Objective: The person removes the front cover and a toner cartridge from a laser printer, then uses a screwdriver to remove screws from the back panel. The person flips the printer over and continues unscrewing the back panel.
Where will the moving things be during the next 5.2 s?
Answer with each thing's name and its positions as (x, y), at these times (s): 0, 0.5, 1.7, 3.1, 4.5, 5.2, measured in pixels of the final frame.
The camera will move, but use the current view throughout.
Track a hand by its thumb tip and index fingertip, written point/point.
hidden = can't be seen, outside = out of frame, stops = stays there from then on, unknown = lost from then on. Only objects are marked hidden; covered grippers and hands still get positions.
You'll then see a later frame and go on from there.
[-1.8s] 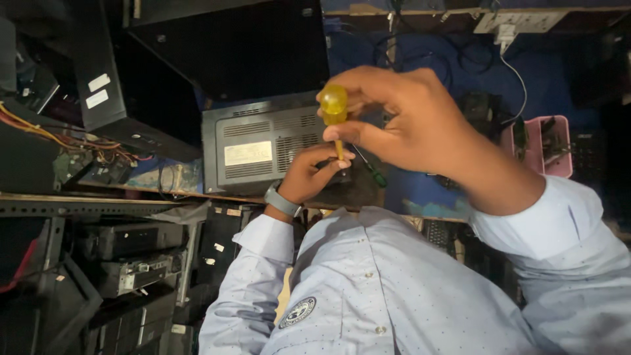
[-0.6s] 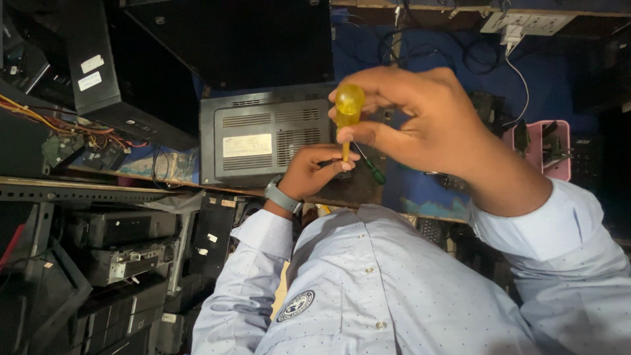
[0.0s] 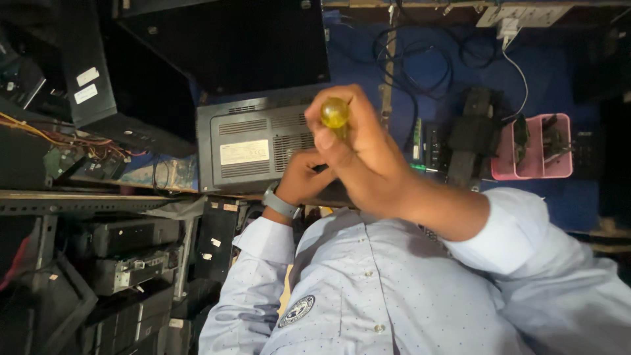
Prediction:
yellow-handled screwdriver: (334, 114) (318, 140) (336, 139) (316, 147) (330, 131) (318, 132)
left hand: (341, 169)/(345, 159) (331, 164)/(329, 155) (330, 171)/(327, 161) (328, 172)/(324, 154) (327, 165)/(325, 151) (328, 165)/(327, 155)
right hand: (320, 135)/(311, 113) (281, 152)/(302, 155) (319, 147)/(318, 119) (300, 163)/(285, 135) (331, 148)/(325, 142) (340, 153)/(332, 136)

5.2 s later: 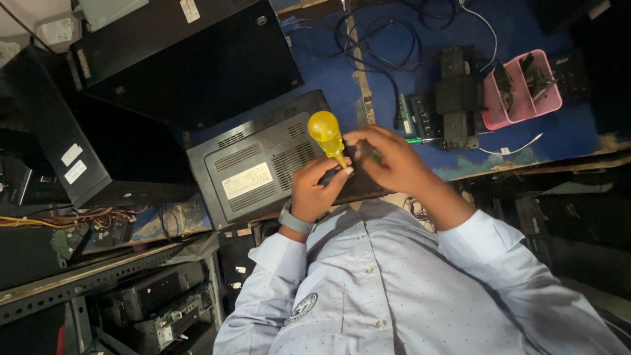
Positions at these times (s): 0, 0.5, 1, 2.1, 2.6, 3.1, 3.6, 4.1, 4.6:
yellow-handled screwdriver: (330, 141) (320, 158) (283, 160) (274, 82) (232, 109) (168, 138) (182, 121) (199, 115) (168, 136)
left hand: (349, 171)/(346, 161) (352, 172)/(345, 164) (337, 167)/(329, 162) (328, 154)/(317, 137) (303, 170)/(291, 154) (251, 188)/(241, 174) (250, 184)/(244, 169) (253, 190)/(247, 171) (223, 200)/(220, 183)
right hand: (358, 156)/(346, 141) (350, 177)/(347, 165) (355, 175)/(347, 170) (356, 176)/(355, 170) (371, 189)/(360, 184) (369, 164)/(360, 161) (393, 187)/(394, 182) (375, 170)/(378, 159) (322, 79)/(325, 76)

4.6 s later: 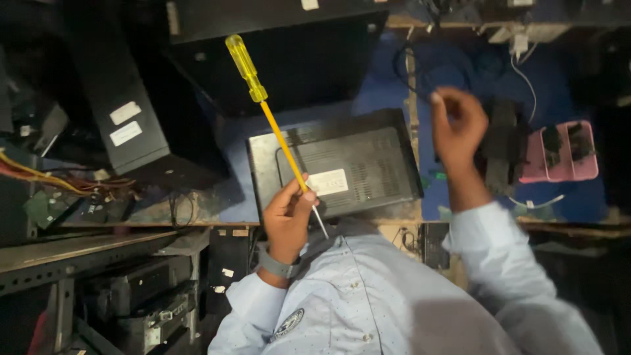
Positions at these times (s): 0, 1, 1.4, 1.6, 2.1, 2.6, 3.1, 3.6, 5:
yellow-handled screwdriver: (269, 115) (261, 106) (273, 131) (241, 153) (221, 178) (218, 179) (228, 191) (234, 187) (244, 200)
left hand: (310, 195)/(305, 175) (302, 190)/(300, 169) (275, 207)/(268, 194) (257, 225)/(249, 211) (243, 228)/(234, 214) (245, 228)/(237, 216) (248, 230)/(237, 219) (250, 230)/(241, 218) (246, 233)/(236, 233)
right hand: (435, 100)/(438, 97) (288, 138)/(283, 124) (266, 193)/(259, 177) (244, 211)/(235, 199) (226, 228)/(216, 220) (225, 230)/(214, 221) (228, 237)/(214, 230) (230, 236)/(216, 227) (230, 241)/(244, 237)

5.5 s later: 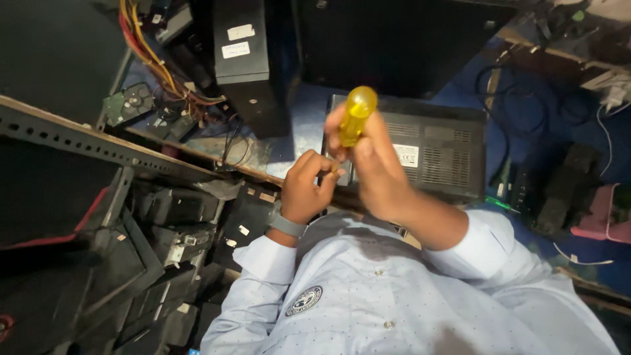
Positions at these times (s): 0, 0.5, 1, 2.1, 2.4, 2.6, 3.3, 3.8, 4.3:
yellow-handled screwdriver: (353, 123) (349, 138) (339, 132) (361, 148) (351, 133) (347, 140) (348, 137) (352, 141) (370, 134)
left hand: (341, 171)/(331, 170) (339, 173)/(333, 157) (339, 175)/(339, 165) (348, 178)/(343, 169) (345, 177)/(343, 163) (345, 176)/(335, 165) (343, 175)/(334, 163) (352, 181)/(343, 168) (336, 188)/(335, 173)
right hand: (370, 148)/(336, 135) (397, 137)/(361, 164) (347, 158)/(334, 125) (338, 171)/(339, 137) (358, 151)/(354, 127) (348, 166)/(340, 139) (339, 164)/(335, 146) (339, 174)/(336, 151) (348, 162)/(339, 141)

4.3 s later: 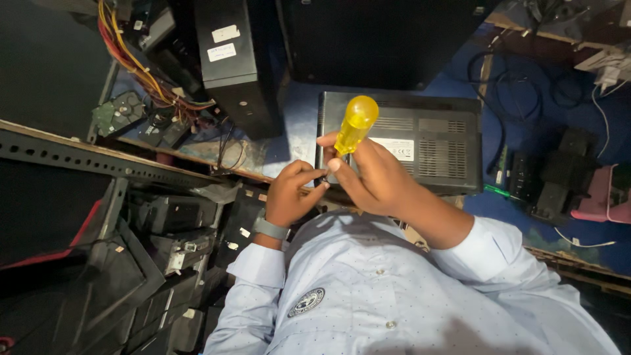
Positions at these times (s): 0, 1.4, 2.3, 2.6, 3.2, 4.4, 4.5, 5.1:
yellow-handled screwdriver: (352, 132) (386, 138) (456, 143) (583, 188) outside (566, 236) (569, 224) (532, 196)
left hand: (327, 187)/(324, 173) (331, 181)/(320, 168) (320, 146)/(317, 143) (348, 36)/(352, 33) outside (532, 234)/(547, 220) (540, 216)/(550, 205) (499, 180)/(490, 168)
right hand: (333, 162)/(322, 141) (367, 157)/(353, 133) (419, 160)/(417, 135) (555, 191)/(576, 179) outside (562, 252)/(549, 243) (571, 239)/(562, 231) (574, 212)/(571, 205)

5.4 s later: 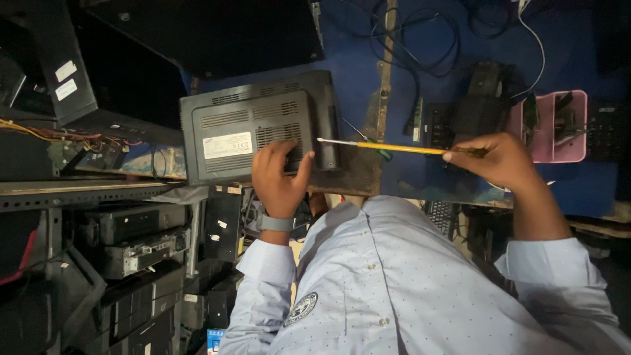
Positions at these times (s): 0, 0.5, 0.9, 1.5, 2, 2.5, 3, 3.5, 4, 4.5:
yellow-handled screwdriver: (407, 149) (407, 148) (422, 137) (412, 145) (405, 148) (402, 149) (403, 146) (402, 142) (406, 133) (406, 140)
left hand: (310, 152)/(294, 143) (311, 152)/(295, 143) (308, 161)/(289, 140) (308, 162)/(287, 125) (305, 161)/(285, 124) (308, 161)/(285, 125) (306, 162)/(284, 125) (305, 163)/(283, 126) (300, 163)/(281, 125) (305, 164)/(275, 119)
right hand: (448, 159)/(453, 150) (446, 159)/(454, 148) (475, 149)/(467, 130) (457, 149)/(458, 150) (448, 153)/(448, 153) (446, 152)/(445, 153) (450, 157)/(451, 150) (446, 155)/(452, 142) (449, 141)/(464, 124) (450, 150)/(450, 143)

